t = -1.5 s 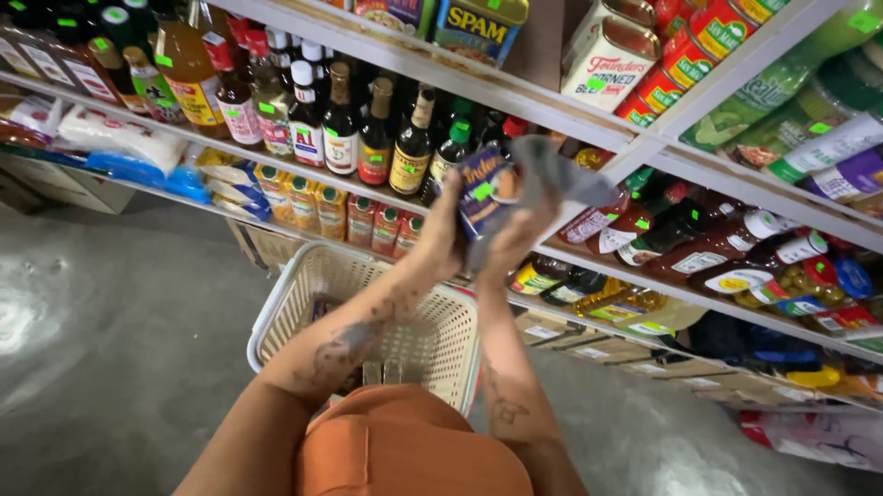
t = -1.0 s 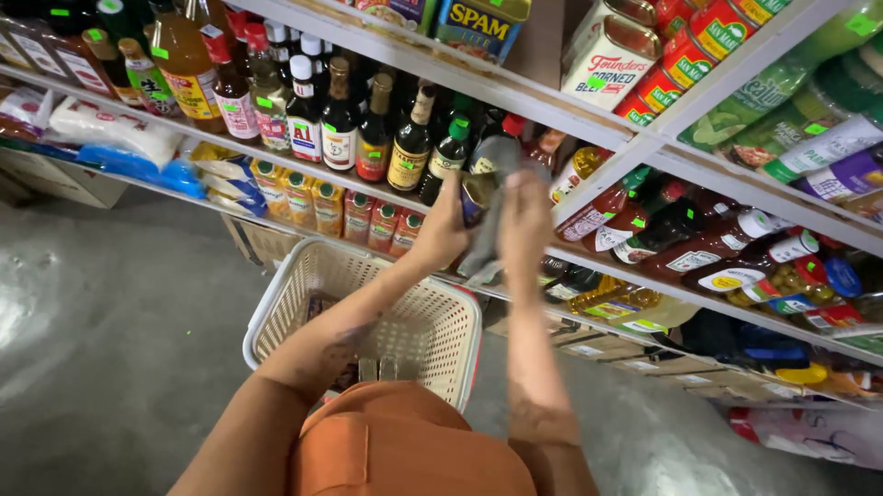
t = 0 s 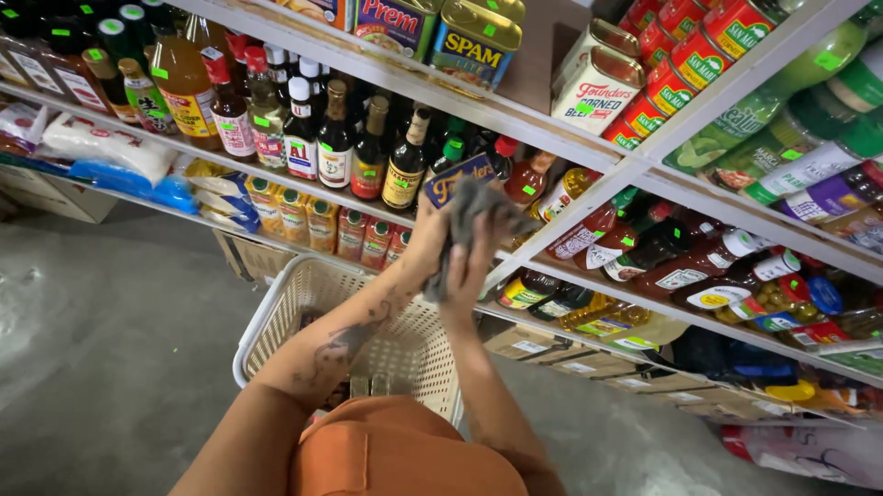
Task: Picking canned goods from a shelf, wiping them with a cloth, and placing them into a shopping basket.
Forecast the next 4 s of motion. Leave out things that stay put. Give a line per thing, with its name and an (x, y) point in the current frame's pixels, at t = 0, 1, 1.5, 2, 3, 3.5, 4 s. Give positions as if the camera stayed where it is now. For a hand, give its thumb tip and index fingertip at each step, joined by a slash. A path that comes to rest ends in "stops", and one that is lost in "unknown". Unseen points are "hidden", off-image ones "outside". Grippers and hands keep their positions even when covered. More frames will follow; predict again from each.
gray cleaning cloth: (476, 220) (469, 221) (504, 242) (462, 261) (446, 299) (500, 234) (479, 280)
dark blue Founders Classic can: (458, 186) (455, 232) (472, 226) (450, 237) (440, 185) (463, 229) (456, 233)
left hand: (467, 203)/(455, 183) (473, 251)/(472, 206) (473, 252)/(463, 191) (457, 208)/(455, 199) (461, 222)/(426, 149) (476, 273)/(466, 191) (468, 273)/(457, 195)
right hand: (468, 242)/(486, 209) (463, 210)/(465, 201) (517, 207)/(512, 198) (473, 255)/(485, 223) (484, 248)/(463, 235) (511, 246)/(504, 239) (494, 252)/(493, 228)

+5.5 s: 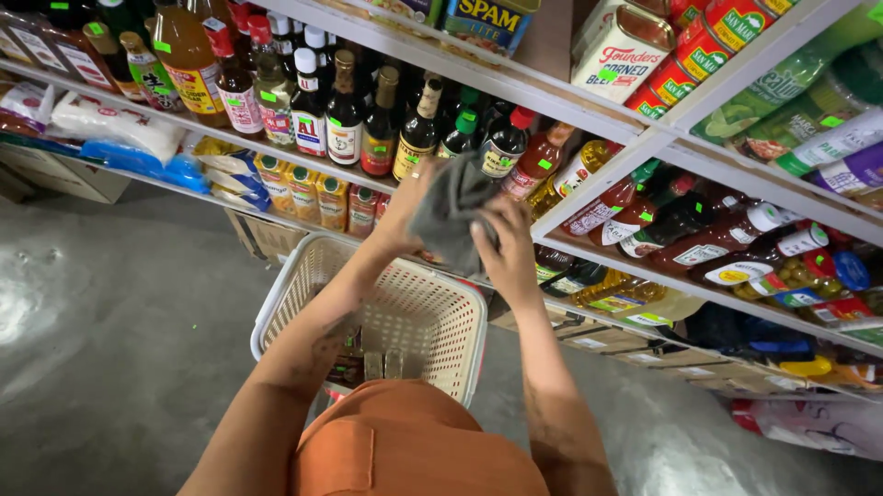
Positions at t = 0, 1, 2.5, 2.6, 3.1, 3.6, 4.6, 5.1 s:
gray cleaning cloth: (455, 211) (553, 133) (543, 149) stops
dark blue Founders Classic can: hidden (600, 23) (581, 30) (580, 30) (576, 31) (570, 25) (580, 12) (578, 10)
left hand: (462, 238)/(456, 165) (563, 42)/outside (571, 79)/(555, 82) (573, 74)/(554, 85) (568, 75)/(544, 93) (561, 73)/(547, 85) (564, 70)/(547, 71) (559, 67)/(545, 73)
right hand: (477, 222)/(480, 214) (578, 69)/(646, 47) (585, 79)/(590, 80) (586, 76)/(593, 80) (579, 79)/(593, 71) (583, 55)/(614, 14) (577, 71)/(586, 40) (576, 78)/(579, 41)

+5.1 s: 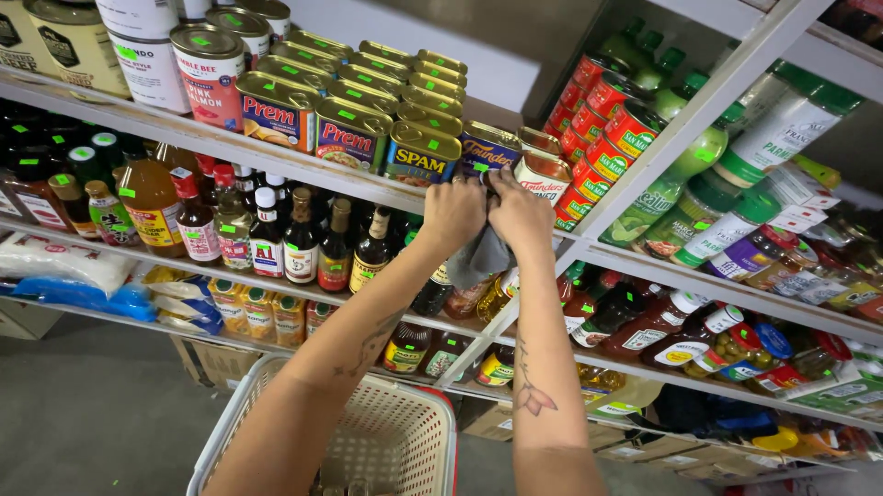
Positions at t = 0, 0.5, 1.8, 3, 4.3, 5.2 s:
gray cleaning cloth: (480, 255) (483, 250) (525, 201) (483, 287) (409, 426) (412, 446)
left hand: (481, 191)/(472, 195) (480, 189)/(472, 195) (492, 147)/(490, 123) (462, 296)/(470, 229) (389, 437)/(360, 430) (384, 443)/(378, 427)
right hand: (495, 199)/(493, 172) (497, 196)/(493, 181) (542, 155)/(516, 135) (497, 234)/(493, 229) (401, 431)/(415, 420) (408, 446)/(421, 427)

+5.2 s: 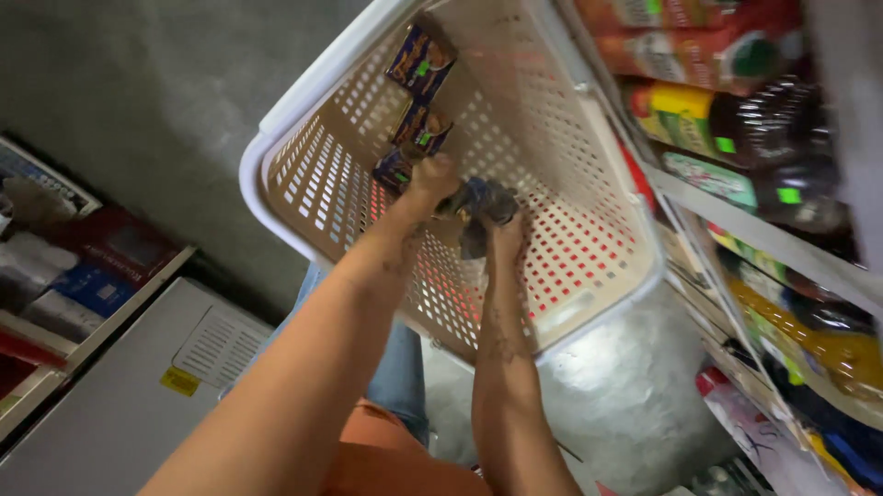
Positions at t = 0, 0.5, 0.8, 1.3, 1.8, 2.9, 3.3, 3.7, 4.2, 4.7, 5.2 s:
gray cleaning cloth: (486, 214) (543, 225) (680, 248) outside outside outside (863, 274) (817, 244) outside outside outside
light blue Founders Light can: (455, 200) (484, 191) (546, 125) (751, 69) outside (789, 153) (713, 204) (640, 224) (873, 239) outside (782, 186)
left hand: (459, 185)/(463, 163) (491, 252)/(510, 184) (557, 197)/(609, 85) outside/(872, 66) outside outside outside outside outside outside outside
right hand: (483, 212)/(508, 203) (563, 245)/(592, 204) (680, 233)/(742, 166) outside outside outside outside (857, 316)/(860, 269) outside outside outside

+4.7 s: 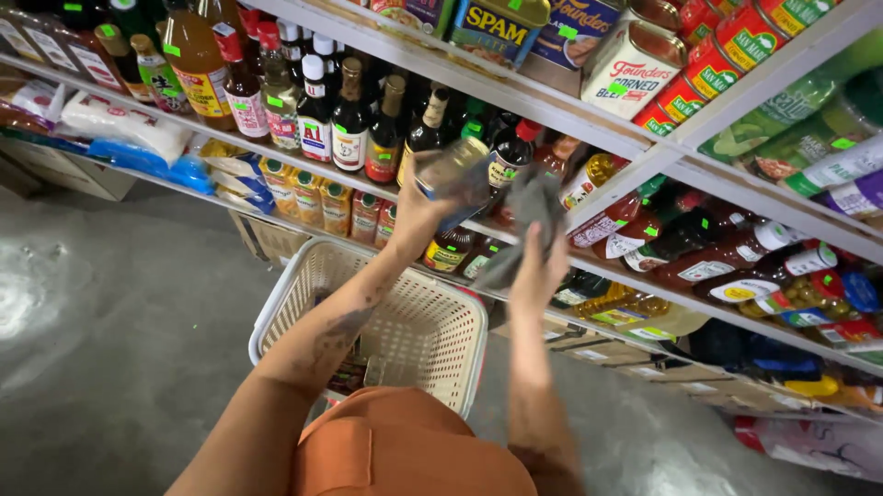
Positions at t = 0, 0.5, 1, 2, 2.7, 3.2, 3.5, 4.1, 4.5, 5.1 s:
gray cleaning cloth: (530, 220) (490, 185) (493, 200) (573, 132) (572, 134) (629, 116) (648, 42) (623, 44) (639, 19) (442, 315)
dark blue Founders Classic can: (577, 28) (577, 28) (577, 28) (577, 28) (577, 28) (577, 28) outside outside hidden hidden
light blue Founders Light can: (455, 175) (468, 213) (461, 175) (624, 31) (596, 38) (582, 2) stops
left hand: (466, 200)/(439, 154) (480, 226)/(465, 183) (470, 171)/(455, 161) (564, 67)/outside (558, 63)/(575, 3) outside outside outside outside (428, 313)/(424, 306)
right hand: (537, 227)/(552, 208) (499, 192)/(503, 189) (475, 222)/(483, 224) (595, 77)/(645, 51) (601, 80)/(655, 44) (664, 34)/(671, 18) outside (600, 5)/outside outside (440, 309)/(445, 298)

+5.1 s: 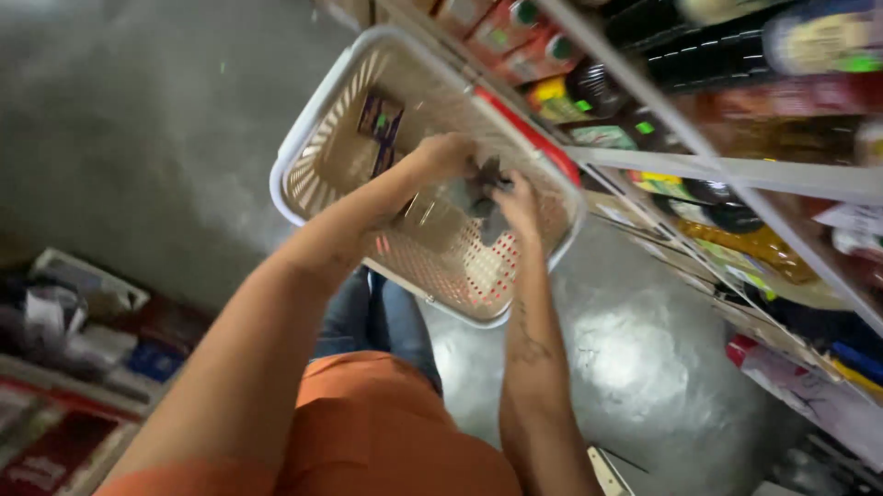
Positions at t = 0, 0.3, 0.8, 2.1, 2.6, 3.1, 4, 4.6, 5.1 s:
gray cleaning cloth: (486, 196) (442, 200) (458, 222) (573, 96) outside (795, 17) outside outside outside
red Founders can: hidden hidden (453, 210) (564, 63) (629, 73) (661, 119) (742, 63) (742, 44) (662, 53)
left hand: (469, 183)/(467, 171) (436, 174)/(425, 176) (439, 203)/(438, 195) (557, 65)/outside outside/(705, 1) outside outside (681, 132)/outside (663, 103)/(697, 25)
right hand: (486, 188)/(497, 176) (450, 185)/(455, 182) (460, 205)/(469, 196) (667, 98)/(644, 31) (776, 52)/(742, 6) (882, 94)/(819, 52) (881, 204)/outside outside (800, 87)/(779, 69)

